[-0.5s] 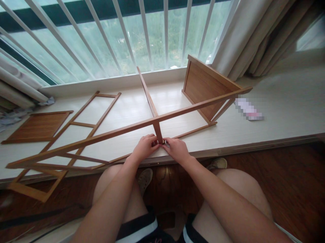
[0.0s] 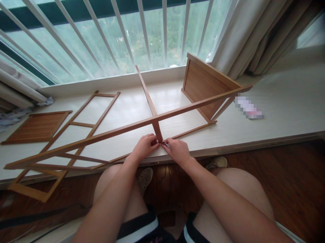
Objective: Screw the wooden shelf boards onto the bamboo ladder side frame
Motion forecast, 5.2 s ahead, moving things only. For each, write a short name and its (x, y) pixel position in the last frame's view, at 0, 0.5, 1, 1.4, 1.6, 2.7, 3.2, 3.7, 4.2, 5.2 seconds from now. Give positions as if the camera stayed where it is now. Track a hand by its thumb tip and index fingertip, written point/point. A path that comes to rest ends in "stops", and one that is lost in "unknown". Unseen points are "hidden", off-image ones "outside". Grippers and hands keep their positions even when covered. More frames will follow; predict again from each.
bamboo ladder frame with attached shelf boards: (155, 119) (156, 120) (156, 120) (156, 120) (156, 120) (157, 120) (156, 122) (162, 132) (165, 132) (166, 129)
small metal hex key with screw: (165, 143) (165, 144) (164, 143) (164, 143) (164, 143) (164, 143) (163, 145) (168, 151) (170, 153) (170, 154)
left hand: (159, 144)/(160, 144) (159, 144)/(159, 145) (160, 144)/(160, 144) (160, 144)/(160, 144) (159, 144)/(160, 143) (160, 144)/(160, 143) (160, 147)/(160, 146) (164, 153)/(164, 153) (167, 154)/(168, 155) (165, 155)/(164, 154)
right hand: (163, 146)/(167, 145) (164, 146)/(167, 146) (162, 146)/(164, 139) (162, 145)/(162, 139) (162, 145)/(162, 139) (162, 145)/(162, 139) (162, 148)/(162, 143) (166, 154)/(165, 148) (169, 155)/(168, 149) (169, 154)/(168, 158)

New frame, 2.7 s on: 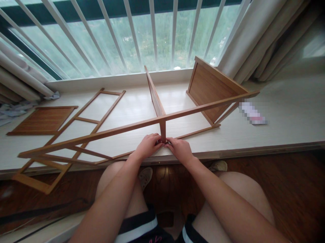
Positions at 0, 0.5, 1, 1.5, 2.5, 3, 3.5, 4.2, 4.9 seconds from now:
bamboo ladder frame with attached shelf boards: (162, 119) (162, 122) (167, 132) (171, 132) (172, 130) (172, 130) (172, 133) stops
small metal hex key with screw: (167, 143) (167, 145) (171, 151) (173, 153) (173, 154) (173, 156) (175, 162) (178, 171) (186, 191)
left hand: (163, 144)/(164, 143) (163, 146)/(164, 146) (168, 153)/(167, 153) (171, 154)/(171, 155) (168, 155)/(167, 154) (168, 153)/(167, 152) (169, 164)/(166, 167) (183, 177)/(179, 178) (187, 192)/(187, 187)
right hand: (165, 145)/(166, 140) (165, 147)/(165, 143) (169, 154)/(168, 148) (172, 155)/(171, 149) (173, 154)/(171, 158) (174, 153)/(169, 159) unknown

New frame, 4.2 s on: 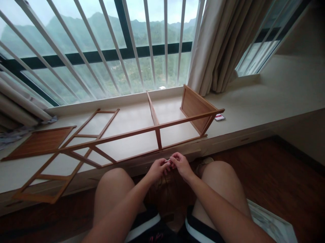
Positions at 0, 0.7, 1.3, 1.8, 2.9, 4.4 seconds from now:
small metal hex key with screw: (168, 161) (174, 170) (170, 166) (170, 164) (164, 153) (164, 155)
left hand: (172, 164)/(170, 167) (174, 168)/(175, 168) (171, 164)/(170, 167) (171, 162)/(169, 166) (167, 154)/(167, 157) (165, 153)/(166, 157)
right hand: (170, 157)/(173, 159) (174, 170)/(176, 172) (203, 212)/(199, 208) (170, 169)/(172, 170) (166, 159)/(166, 161) (163, 157)/(163, 163)

